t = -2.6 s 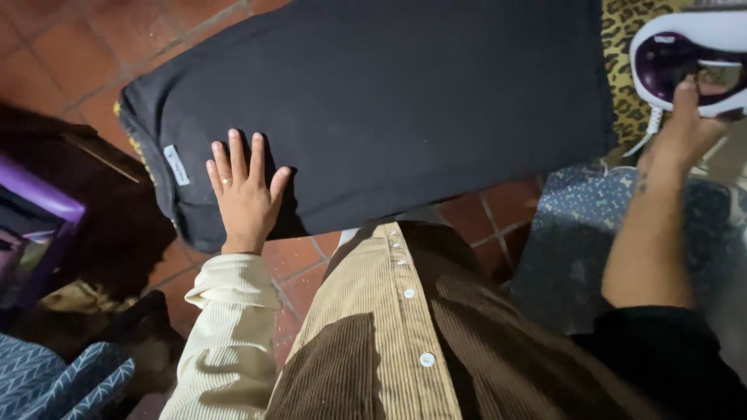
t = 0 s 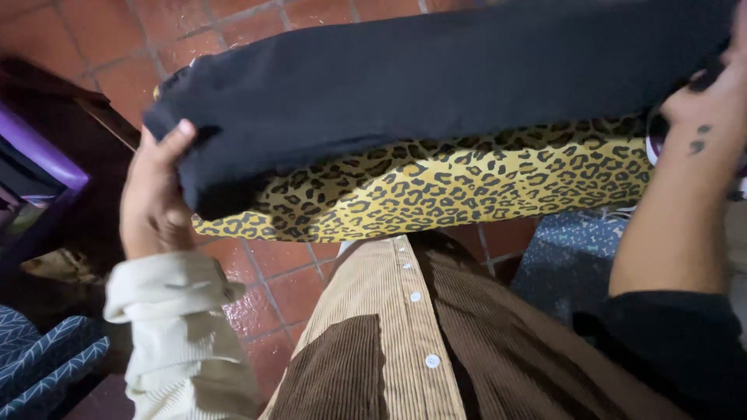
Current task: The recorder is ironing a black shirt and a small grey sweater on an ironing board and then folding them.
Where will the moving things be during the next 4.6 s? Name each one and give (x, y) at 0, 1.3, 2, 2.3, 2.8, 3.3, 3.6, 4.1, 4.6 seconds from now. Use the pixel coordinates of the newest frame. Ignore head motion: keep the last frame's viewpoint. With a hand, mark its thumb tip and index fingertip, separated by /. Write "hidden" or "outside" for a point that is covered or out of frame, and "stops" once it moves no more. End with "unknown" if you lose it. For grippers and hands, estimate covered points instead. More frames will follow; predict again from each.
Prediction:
black shirt: (420, 87) (402, 96) (412, 91) (402, 94) (384, 90) (387, 72) (394, 83) (397, 77) (398, 74)
left hand: (187, 126)/(179, 88) (238, 221)/(236, 182) (197, 142)/(200, 148) (164, 57)/(176, 80) (130, 55)/(112, 51) (134, 61)/(98, 30) (205, 148)/(157, 117) (264, 167)/(228, 139) (353, 167)/(357, 149)

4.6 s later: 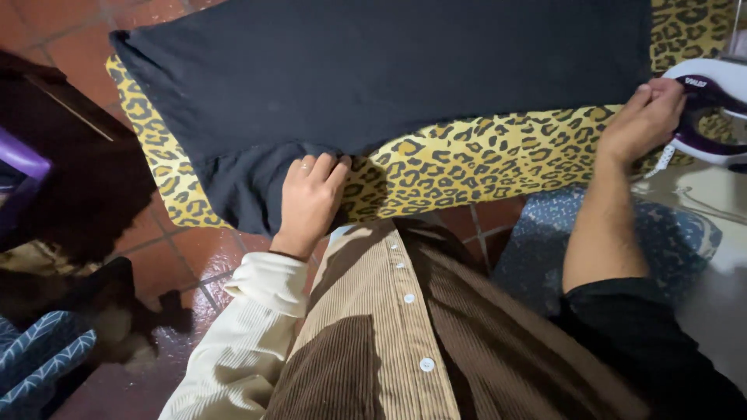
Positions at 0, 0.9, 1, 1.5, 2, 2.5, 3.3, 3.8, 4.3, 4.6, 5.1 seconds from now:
white and purple iron: (712, 114) (712, 114) (712, 114) (714, 111) (643, 80) (573, 51) (515, 69) (455, 76) (406, 73) (378, 81) (394, 79)
left hand: (341, 177)/(345, 159) (337, 174)/(347, 157) (339, 172)/(347, 159) (342, 170)/(354, 147) (347, 167)/(352, 148) (344, 168)/(353, 150) (342, 167)/(350, 151) (339, 169)/(345, 151) (339, 170)/(344, 151) (339, 169)/(343, 150) (208, 144)/(179, 132)
right hand: (646, 95)/(655, 85) (635, 110)/(630, 96) (628, 122)/(628, 105) (691, 142)/(729, 132) unknown

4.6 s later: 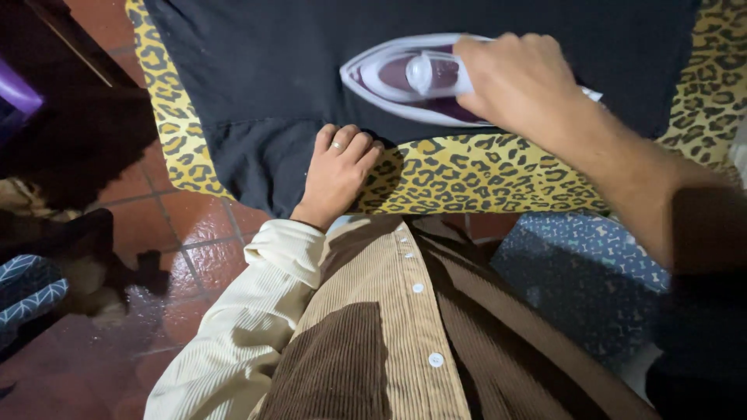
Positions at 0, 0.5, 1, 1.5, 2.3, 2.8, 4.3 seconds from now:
white and purple iron: (438, 79) (456, 81) (369, 62) (328, 36) (252, 44) (241, 30) (498, 11)
left hand: (370, 162)/(378, 143) (244, 112)/(216, 92) (213, 96)/(204, 102) (219, 110)/(194, 92) (216, 124)/(181, 100) (213, 121)/(186, 105) (318, 64)/(288, 17)
right hand: (472, 94)/(480, 59) (488, 91)/(484, 54) (387, 59)/(384, 30) (343, 34)/(338, 3) (269, 32)/(257, 5) (260, 18)/outside (521, 10)/outside

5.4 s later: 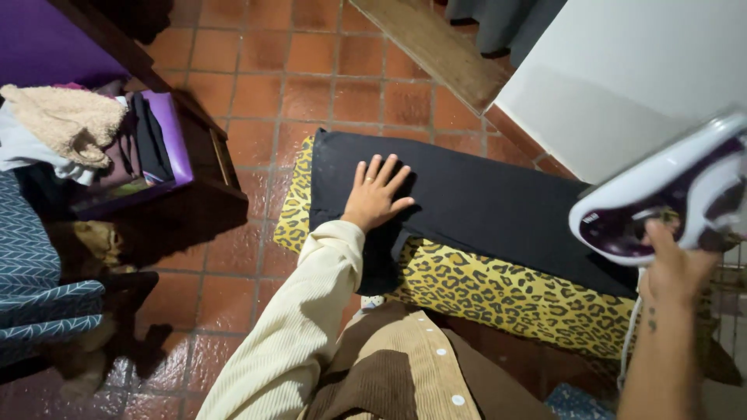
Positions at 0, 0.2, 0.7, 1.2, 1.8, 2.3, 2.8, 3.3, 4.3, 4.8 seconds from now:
white and purple iron: (665, 198) (677, 241) (679, 266) (674, 283) (661, 296) (661, 296) (661, 296) (661, 296) (661, 296) (657, 300)
left hand: (410, 201)/(405, 166) (429, 208)/(427, 173) (436, 218)/(437, 182) (435, 219)/(437, 183) (411, 230)/(411, 197) (316, 243)/(298, 229) (315, 259)/(312, 261) (308, 189)/(307, 201) (322, 139)/(310, 124) (322, 252)/(316, 257)
right hand: (643, 229)/(671, 213) (665, 261)/(701, 253) (667, 278)/(711, 284) (647, 295)/(677, 295) (554, 287)/(571, 288) (511, 295)/(517, 289) (396, 269)/(398, 266) (447, 254)/(441, 257) (528, 318)/(525, 318) (661, 327)/(676, 318)

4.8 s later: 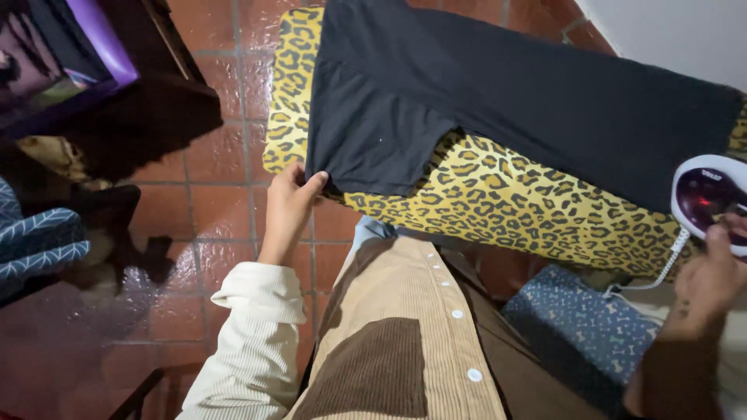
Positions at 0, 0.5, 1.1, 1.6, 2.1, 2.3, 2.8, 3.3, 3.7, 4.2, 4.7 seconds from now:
black shirt: (508, 99) (434, 85) (490, 120) (489, 87) (468, 79) (466, 79) (493, 79) (472, 80) (496, 81) (483, 93) (491, 85)
white and purple iron: (714, 204) (569, 93) (373, 108) (367, 98) (350, 135) (337, 139) (355, 94) (335, 135) (352, 99) (356, 136) (413, 139)
left hand: (324, 174)/(318, 179) (308, 174)/(312, 175) (308, 178)/(312, 177) (306, 183)/(310, 180) (306, 184)/(310, 181) (304, 184)/(309, 182) (302, 184)/(306, 182) stops
right hand: (711, 233)/(733, 223) (610, 121)/(614, 74) (393, 115)/(390, 90) (391, 108)/(396, 74) (389, 143)/(378, 119) (373, 155)/(363, 127) (388, 96)/(388, 68) (369, 141)/(366, 116) (390, 98)/(391, 72) (393, 148)/(391, 124) (445, 154)/(449, 117)

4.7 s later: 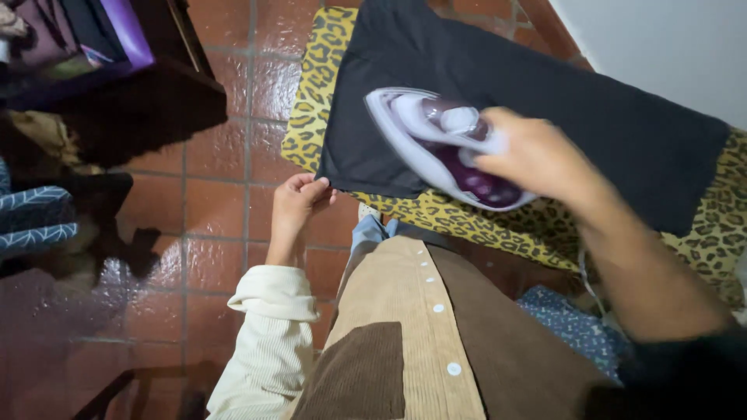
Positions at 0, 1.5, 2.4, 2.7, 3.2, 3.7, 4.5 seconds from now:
black shirt: (519, 99) (540, 118) (620, 126) (636, 91) outside outside outside
white and purple iron: (453, 146) outside outside outside outside outside hidden
left hand: (322, 178)/(322, 178) (378, 27)/(367, 35) (486, 25)/(492, 35) (451, 4)/outside (488, 23)/outside outside outside
right hand: (472, 163)/(479, 127) (694, 319)/(732, 325) (505, 32)/(513, 0) outside outside outside outside

